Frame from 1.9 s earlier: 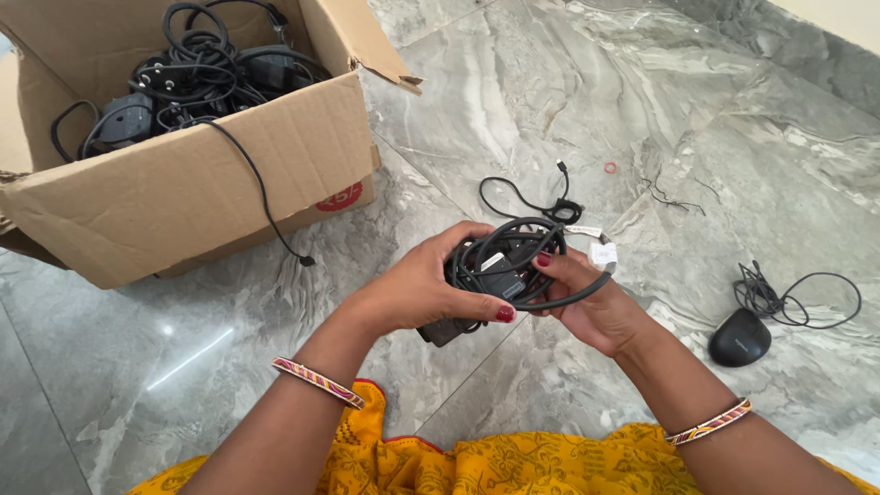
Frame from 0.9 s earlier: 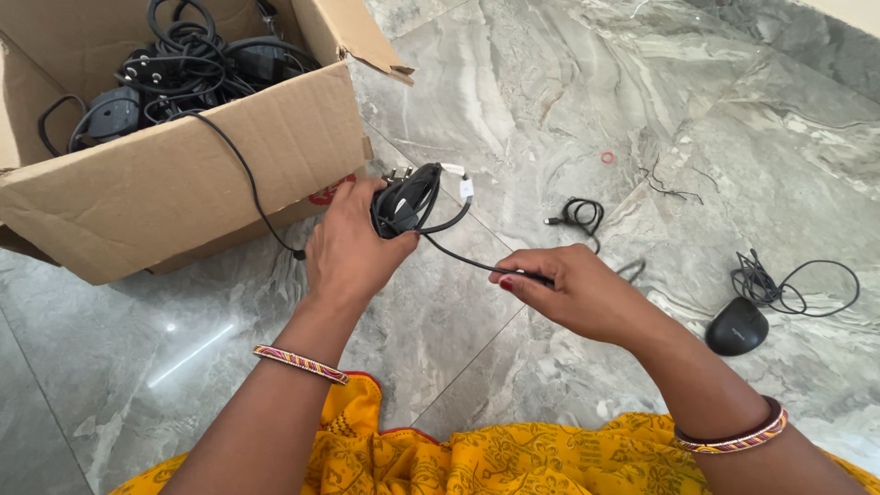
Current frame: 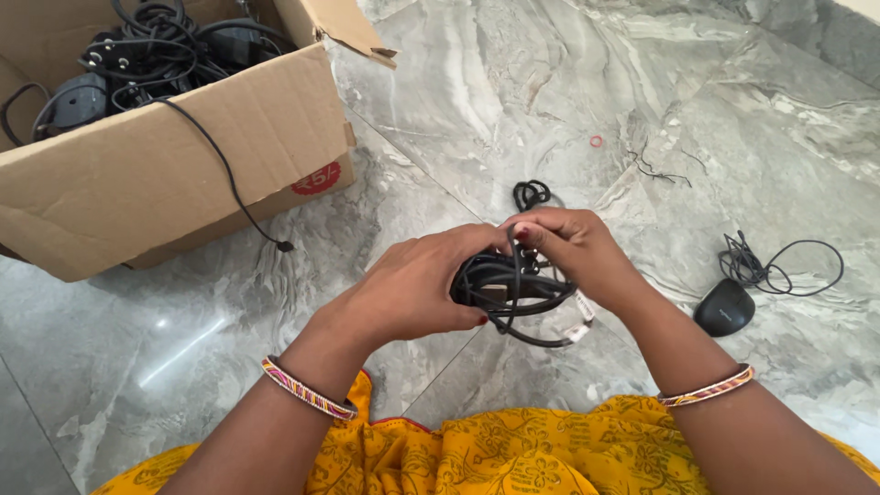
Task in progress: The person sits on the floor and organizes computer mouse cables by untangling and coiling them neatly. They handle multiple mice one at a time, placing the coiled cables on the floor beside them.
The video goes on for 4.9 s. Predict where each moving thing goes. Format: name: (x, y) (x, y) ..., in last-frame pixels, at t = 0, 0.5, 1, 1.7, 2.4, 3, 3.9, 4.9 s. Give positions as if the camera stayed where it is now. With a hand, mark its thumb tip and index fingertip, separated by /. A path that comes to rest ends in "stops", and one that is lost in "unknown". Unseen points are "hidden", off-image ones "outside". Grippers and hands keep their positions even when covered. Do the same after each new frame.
black power adapter with cable: (503, 282) (525, 288) (470, 221) (371, 191) (431, 274) (518, 286) (397, 203) (452, 291)
left hand: (479, 322)/(506, 249) (509, 341)/(542, 248) (491, 245)/(466, 187) (388, 213)/(338, 180) (409, 288)/(424, 252) (503, 331)/(529, 224) (407, 232)/(371, 190) (442, 315)/(461, 262)
right hand: (516, 230)/(502, 236) (539, 244)/(532, 251) (509, 240)/(495, 270) (498, 273)/(488, 286) (499, 269)/(500, 251) (525, 243)/(507, 250) (489, 294)/(477, 295) (515, 271)/(512, 263)

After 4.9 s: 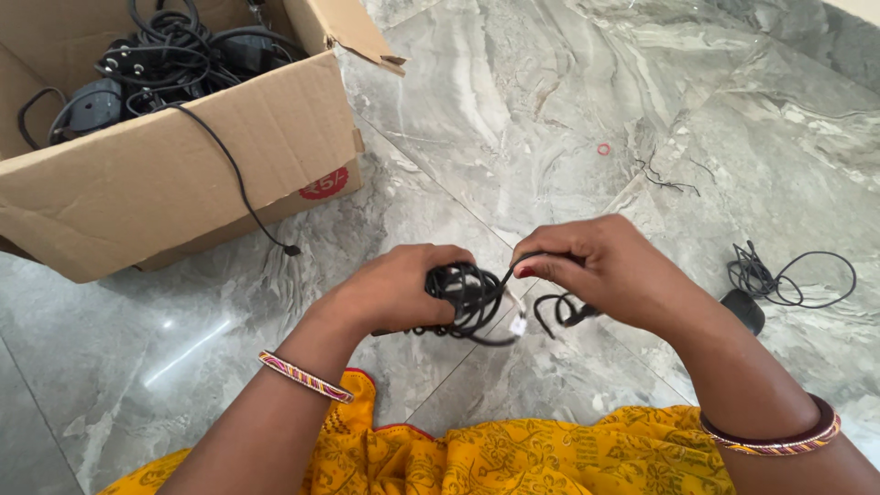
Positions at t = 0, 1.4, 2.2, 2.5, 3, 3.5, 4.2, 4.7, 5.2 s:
black power adapter with cable: (459, 293) (451, 252) (434, 253) (436, 267) (433, 282) (473, 345) (472, 366) (471, 332) (468, 322)
left hand: (449, 316)/(468, 264) (460, 224)/(456, 221) (443, 221)/(422, 237) (457, 242)/(422, 238) (458, 254)/(422, 256) (506, 298)/(478, 312) (506, 371)/(496, 342) (492, 296)/(496, 308) (484, 260)/(487, 297)
right hand: (523, 274)/(520, 265) (504, 300)/(482, 291) (484, 301)/(481, 310) (483, 291)/(480, 304) (484, 298)/(489, 302) (498, 287)/(496, 290) (522, 276)/(512, 277) (519, 272)/(506, 266) (501, 282)/(505, 272)

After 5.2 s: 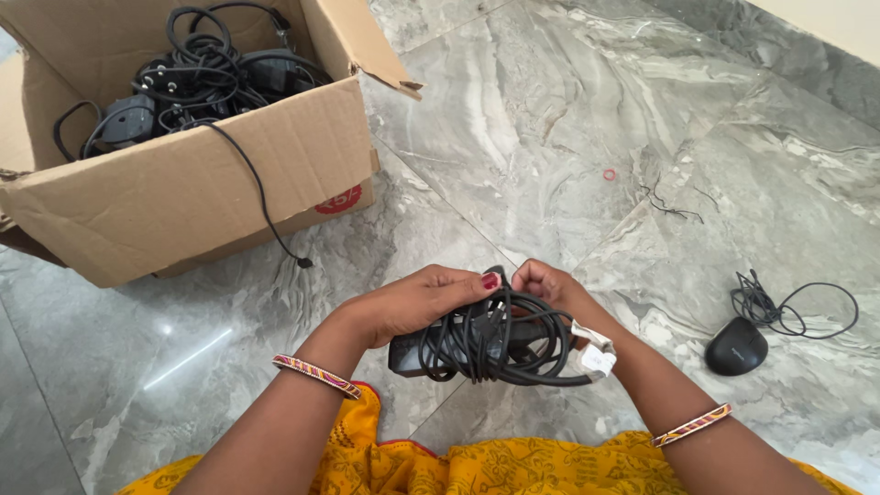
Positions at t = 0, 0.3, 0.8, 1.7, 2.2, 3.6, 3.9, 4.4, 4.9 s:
black power adapter with cable: (477, 341) (477, 339) (480, 362) (465, 308) (449, 291) (461, 299) (466, 298) (471, 308) (474, 315)
left hand: (497, 282)/(498, 317) (485, 280)/(493, 315) (504, 300)/(515, 336) (458, 259)/(465, 294) (438, 248)/(451, 276) (467, 252)/(445, 282) (479, 259)/(443, 279) (465, 258)/(454, 279) (477, 270)/(456, 278)
right hand: (510, 303)/(513, 293) (536, 272)/(526, 255) (561, 240)/(542, 219) (493, 314)/(487, 320) (491, 325)/(482, 331) (501, 279)/(488, 277) (504, 283)/(492, 277) (496, 293)/(489, 277) (494, 308)/(487, 295)

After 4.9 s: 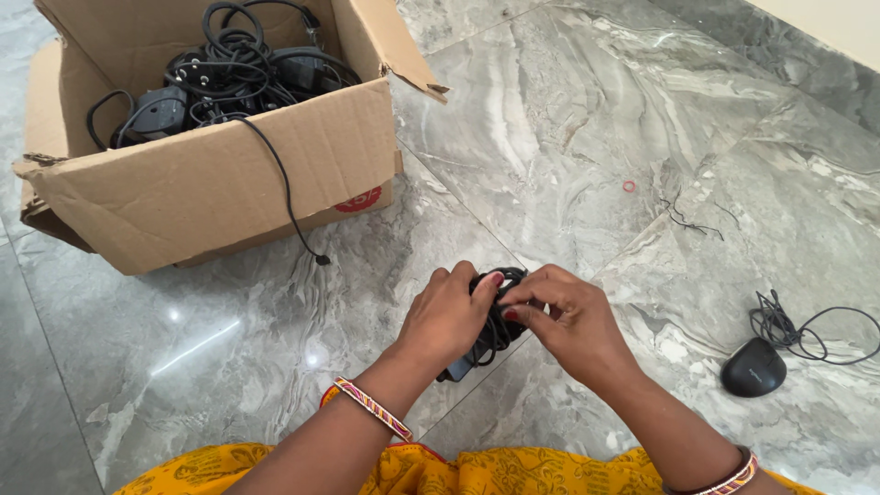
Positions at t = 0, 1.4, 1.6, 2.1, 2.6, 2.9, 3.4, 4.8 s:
black power adapter with cable: (492, 322) (484, 319) (488, 328) (503, 305) (674, 274) (729, 287) (732, 293) (731, 313)
left hand: (497, 277)/(473, 283) (482, 267)/(482, 297) (493, 277)/(493, 299) (471, 245)/(471, 265) (461, 235)/(457, 251) (468, 241)/(463, 255) (472, 245)/(465, 258) (120, 133)/(111, 117)
right hand: (513, 316)/(507, 302) (510, 353)/(495, 259) (511, 353)/(494, 259) (522, 351)/(516, 276) (650, 298)/(705, 291) (691, 298)/(769, 313) (739, 294)/(772, 314) (269, 154)/(266, 117)

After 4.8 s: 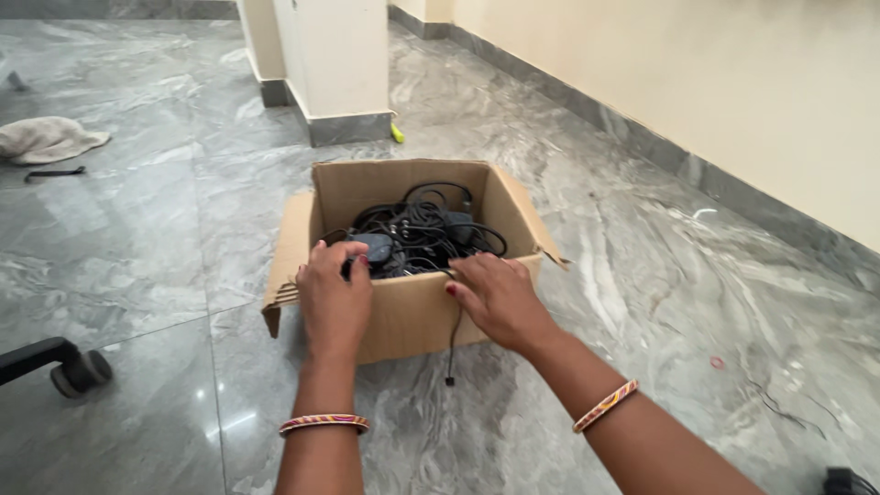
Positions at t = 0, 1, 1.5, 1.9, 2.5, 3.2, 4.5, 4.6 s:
dark grey wired mouse: (371, 249) (371, 249) (371, 249) (371, 249) (371, 249) (352, 267) (368, 264) (384, 263)
left hand: (360, 259)/(358, 248) (353, 293)/(351, 264) (354, 289)/(352, 264) (358, 290)/(357, 266) (458, 269)/(452, 228) (503, 231)/(510, 222) (544, 276)/(545, 271) (504, 266)/(505, 269)
right hand: (454, 285)/(455, 261) (472, 266)/(481, 275) (430, 277)/(431, 269) (456, 242)/(451, 241) (496, 199)/(484, 221) (704, 212)/(679, 245) (648, 244)/(626, 265) (697, 223)/(682, 237)

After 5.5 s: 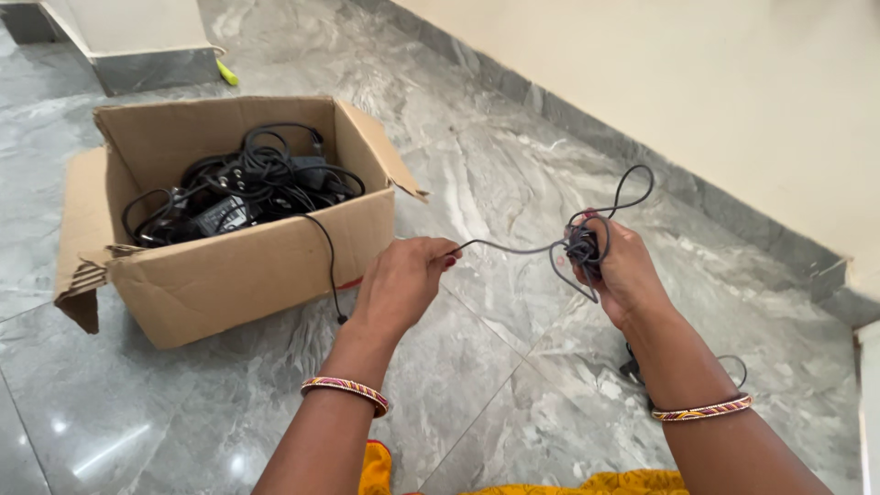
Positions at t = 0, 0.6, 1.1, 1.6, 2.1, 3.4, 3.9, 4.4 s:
dark grey wired mouse: (377, 296) (438, 328) (466, 308) (480, 322) (465, 303) hidden (465, 313) (459, 307)
left hand: (442, 256)/(453, 253) (437, 292)/(448, 285) (457, 316)/(472, 306) (486, 325)/(490, 307) (490, 329)/(489, 309) (478, 317)/(487, 310) (445, 327)/(466, 320) (471, 306)/(470, 283)
right hand: (588, 219)/(576, 234) (582, 284)/(571, 296) (559, 285)/(545, 297) (528, 312)/(518, 312) (505, 348)/(506, 314) (516, 321)/(512, 309) (516, 332)/(511, 318) (508, 319)/(508, 312)

